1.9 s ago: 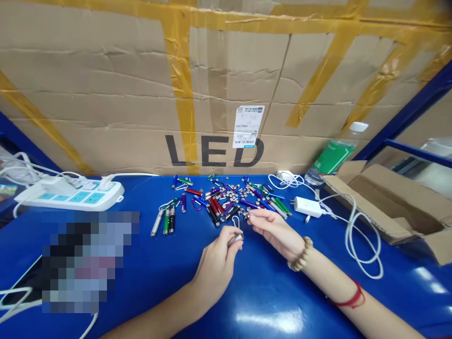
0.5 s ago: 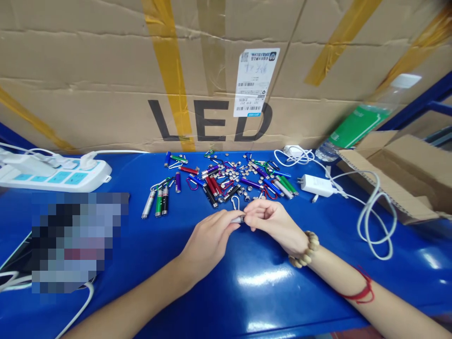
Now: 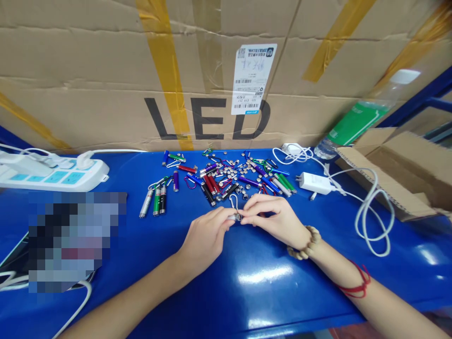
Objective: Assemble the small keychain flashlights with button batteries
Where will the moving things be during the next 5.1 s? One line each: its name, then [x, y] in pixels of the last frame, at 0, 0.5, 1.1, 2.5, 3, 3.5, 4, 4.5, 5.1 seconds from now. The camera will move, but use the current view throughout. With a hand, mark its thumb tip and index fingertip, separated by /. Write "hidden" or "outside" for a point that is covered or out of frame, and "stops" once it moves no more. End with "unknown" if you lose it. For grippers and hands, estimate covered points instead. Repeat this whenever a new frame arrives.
left hand: [230, 218]/[240, 218] [232, 227]/[235, 233] [235, 226]/[246, 222] [231, 221]/[240, 219] [230, 219]/[239, 219] [234, 224]/[246, 227] [234, 223]/[245, 213] [232, 223]/[243, 213] [233, 227]/[245, 223]
right hand: [241, 220]/[239, 220] [245, 225]/[244, 232] [242, 226]/[252, 232] [239, 224]/[242, 226] [241, 221]/[240, 221] [242, 221]/[241, 227] [243, 215]/[245, 219] [243, 218]/[238, 213] [245, 224]/[243, 228]

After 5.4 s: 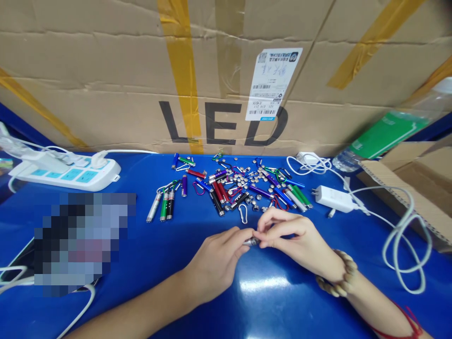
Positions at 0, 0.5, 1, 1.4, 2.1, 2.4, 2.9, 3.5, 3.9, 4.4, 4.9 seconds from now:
small silver keychain flashlight: [249, 242] [249, 247] [251, 248] [251, 245] [249, 241] [246, 236] [244, 232] [244, 231] [247, 238] [248, 246] [251, 244]
left hand: [244, 243]/[257, 241] [245, 247]/[248, 256] [245, 247]/[248, 258] [247, 245]/[252, 249] [249, 243]/[252, 239] [245, 241]/[252, 226] [244, 238]/[253, 222] [237, 234]/[249, 228] [240, 240]/[252, 238] [242, 247]/[243, 256] [247, 244]/[248, 252]
right hand: [258, 240]/[258, 251] [258, 242]/[260, 255] [256, 249]/[259, 258] [250, 250]/[267, 253] [253, 241]/[264, 248] [253, 231]/[256, 241] [252, 230]/[250, 236] [250, 236]/[248, 230] [253, 243]/[252, 245] [255, 248]/[257, 255] [249, 249]/[269, 256]

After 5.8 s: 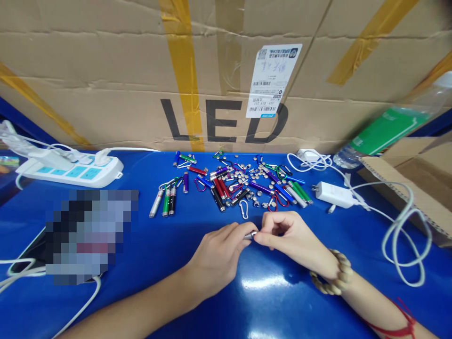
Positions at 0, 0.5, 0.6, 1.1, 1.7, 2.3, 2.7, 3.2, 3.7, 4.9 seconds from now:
small silver keychain flashlight: [250, 235] [248, 235] [249, 236] [252, 245] [253, 244] [252, 249] [251, 243] [248, 238] [246, 237] [245, 233]
left hand: [245, 236]/[255, 236] [243, 239]/[256, 236] [244, 239]/[257, 237] [247, 246]/[259, 252] [249, 244]/[258, 249] [255, 250]/[255, 255] [253, 246]/[256, 248] [249, 243]/[259, 234] [248, 240]/[257, 236] [245, 238]/[254, 228]
right hand: [250, 239]/[269, 245] [254, 238]/[245, 225] [255, 239]/[249, 236] [257, 245]/[260, 256] [254, 250]/[263, 255] [249, 239]/[274, 257] [254, 233]/[269, 253] [256, 234]/[266, 250] [253, 233]/[265, 249] [253, 235]/[255, 239]

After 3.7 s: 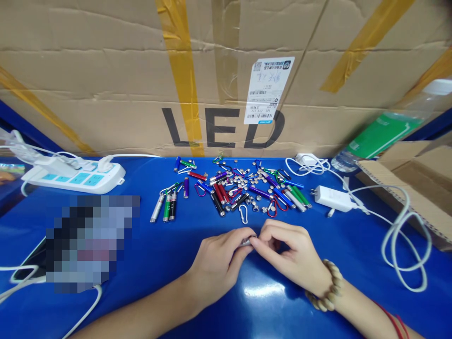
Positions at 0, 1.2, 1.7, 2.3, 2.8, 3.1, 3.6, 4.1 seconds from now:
right hand: [252, 238]/[264, 254] [253, 240]/[254, 244] [253, 239]/[260, 248] [252, 239]/[267, 251] [252, 241]/[267, 251] [251, 241]/[265, 251] stops

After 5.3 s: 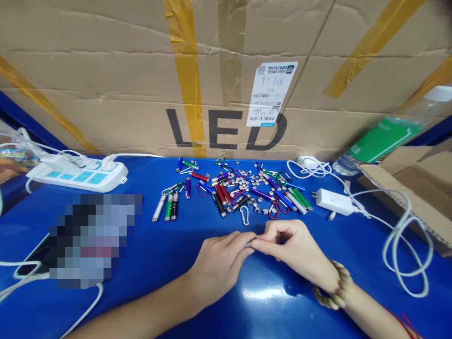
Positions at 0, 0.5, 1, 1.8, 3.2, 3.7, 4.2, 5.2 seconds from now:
small silver keychain flashlight: [249, 244] [249, 244] [247, 243] [244, 235] [251, 248] [250, 245] stops
left hand: [249, 246]/[257, 240] [248, 246]/[260, 235] [246, 244]/[256, 241] [241, 238]/[251, 233] [249, 248]/[253, 248] [249, 245]/[255, 242] [251, 248]/[257, 241] [248, 248]/[257, 246]
right hand: [250, 241]/[264, 251] [250, 240]/[268, 253] [249, 239]/[268, 252] [251, 237]/[247, 229] [252, 250]/[265, 258] [251, 245]/[269, 252] [252, 238]/[270, 254] [254, 246]/[255, 251]

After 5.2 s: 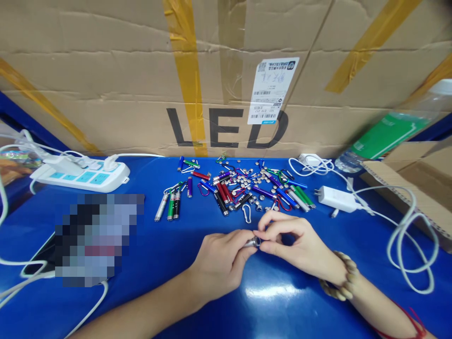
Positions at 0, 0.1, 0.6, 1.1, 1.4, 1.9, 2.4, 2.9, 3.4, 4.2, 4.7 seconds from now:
small silver keychain flashlight: [251, 242] [252, 243] [251, 234] [252, 241] [254, 241] [255, 240] [257, 245] [247, 233] [253, 241] [254, 244] [250, 238]
left hand: [251, 246]/[260, 244] [251, 247]/[259, 245] [248, 237]/[255, 240] [251, 241]/[253, 242] [251, 241]/[256, 238] [248, 237]/[255, 231] [256, 244]/[267, 232] [245, 236]/[255, 229] [249, 241]/[263, 242] [256, 248]/[266, 229] [253, 242]/[259, 228]
right hand: [258, 244]/[258, 248] [257, 244]/[257, 248] [258, 236]/[253, 233] [255, 243]/[262, 250] [255, 247]/[271, 252] [255, 249]/[269, 253] [258, 242]/[275, 252] [257, 230]/[255, 221] [258, 240]/[260, 248] [256, 243]/[276, 253] [253, 234]/[269, 243]

